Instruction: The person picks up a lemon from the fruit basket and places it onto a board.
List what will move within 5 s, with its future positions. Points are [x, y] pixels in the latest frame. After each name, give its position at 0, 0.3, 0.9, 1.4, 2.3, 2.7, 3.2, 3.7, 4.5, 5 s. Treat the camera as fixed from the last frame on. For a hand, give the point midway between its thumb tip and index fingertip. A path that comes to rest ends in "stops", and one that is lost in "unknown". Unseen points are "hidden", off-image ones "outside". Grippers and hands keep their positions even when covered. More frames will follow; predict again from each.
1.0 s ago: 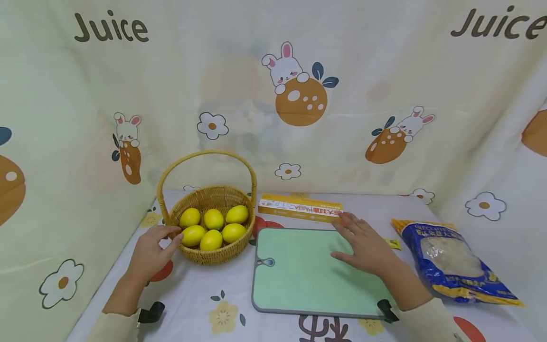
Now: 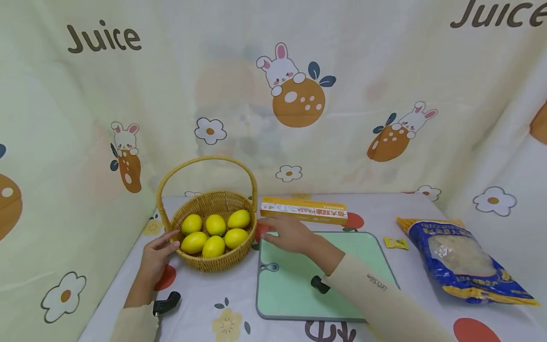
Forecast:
yellow lemon: [236, 238] [236, 238] [231, 238] [229, 234] [233, 236] [229, 235] [220, 231] [225, 233] [227, 232] [233, 230]
right hand: [268, 229] [246, 229] [242, 233] [239, 230] [240, 233] [238, 229] [232, 229] [233, 232] [239, 227] [242, 228]

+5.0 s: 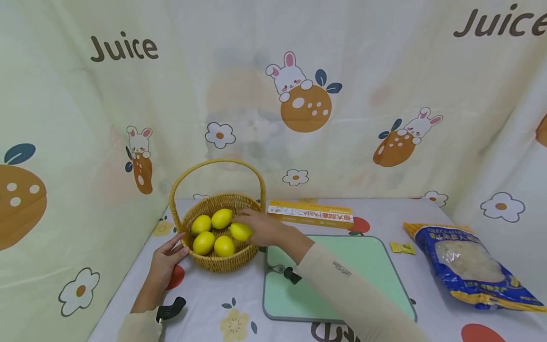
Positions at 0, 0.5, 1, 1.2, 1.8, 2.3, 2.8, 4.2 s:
yellow lemon: [241, 231] [251, 228] [268, 231] [274, 236] [284, 241] [286, 241] [286, 241] hidden
right hand: [250, 229] [260, 226] [276, 230] [281, 234] [290, 238] [292, 238] [292, 239] [266, 225]

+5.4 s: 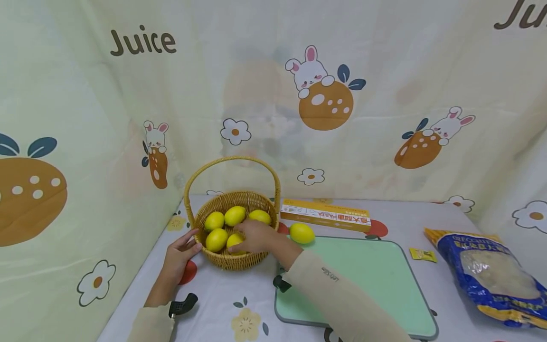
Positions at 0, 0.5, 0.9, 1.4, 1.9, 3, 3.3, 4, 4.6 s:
yellow lemon: [235, 242] [235, 243] [236, 244] [239, 241] [243, 235] [269, 224] [279, 222] [304, 224] [321, 228]
right hand: [242, 238] [245, 239] [248, 237] [252, 235] [255, 233] [279, 224] [285, 224] [312, 224] [328, 228]

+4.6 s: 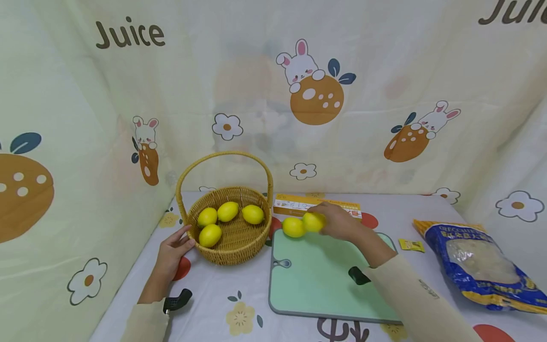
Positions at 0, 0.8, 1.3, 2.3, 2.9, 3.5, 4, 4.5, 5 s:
yellow lemon: [314, 221] [325, 230] [329, 231] stops
right hand: [320, 222] [332, 227] [336, 228] [331, 225] [305, 220] [275, 218] [255, 222] [244, 227] [238, 230]

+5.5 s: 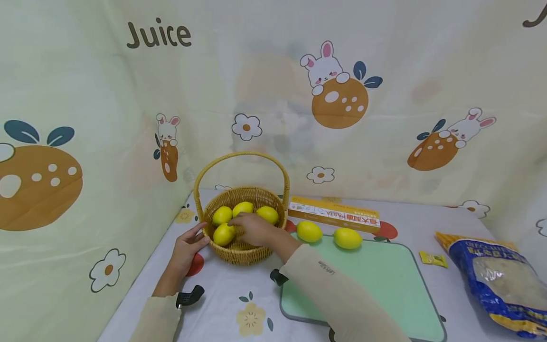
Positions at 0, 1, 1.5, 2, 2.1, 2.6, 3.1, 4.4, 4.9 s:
yellow lemon: [225, 235] [226, 239] [229, 238] [234, 236] [235, 235] [242, 231] [251, 226] [286, 218] [303, 219]
right hand: [244, 230] [238, 234] [240, 235] [244, 233] [245, 233] [251, 230] [260, 226] [292, 218] [309, 218]

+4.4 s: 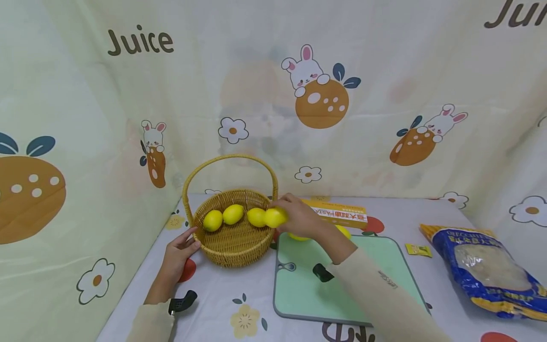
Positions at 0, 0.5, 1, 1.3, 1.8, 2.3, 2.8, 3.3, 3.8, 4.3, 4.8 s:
yellow lemon: [275, 218] [292, 218] [306, 219] [315, 219] [332, 219] [348, 220] [361, 224] [370, 231] [373, 237] stops
right hand: [282, 218] [298, 217] [312, 219] [321, 220] [338, 219] [352, 218] [366, 223] [373, 229] [376, 234] stops

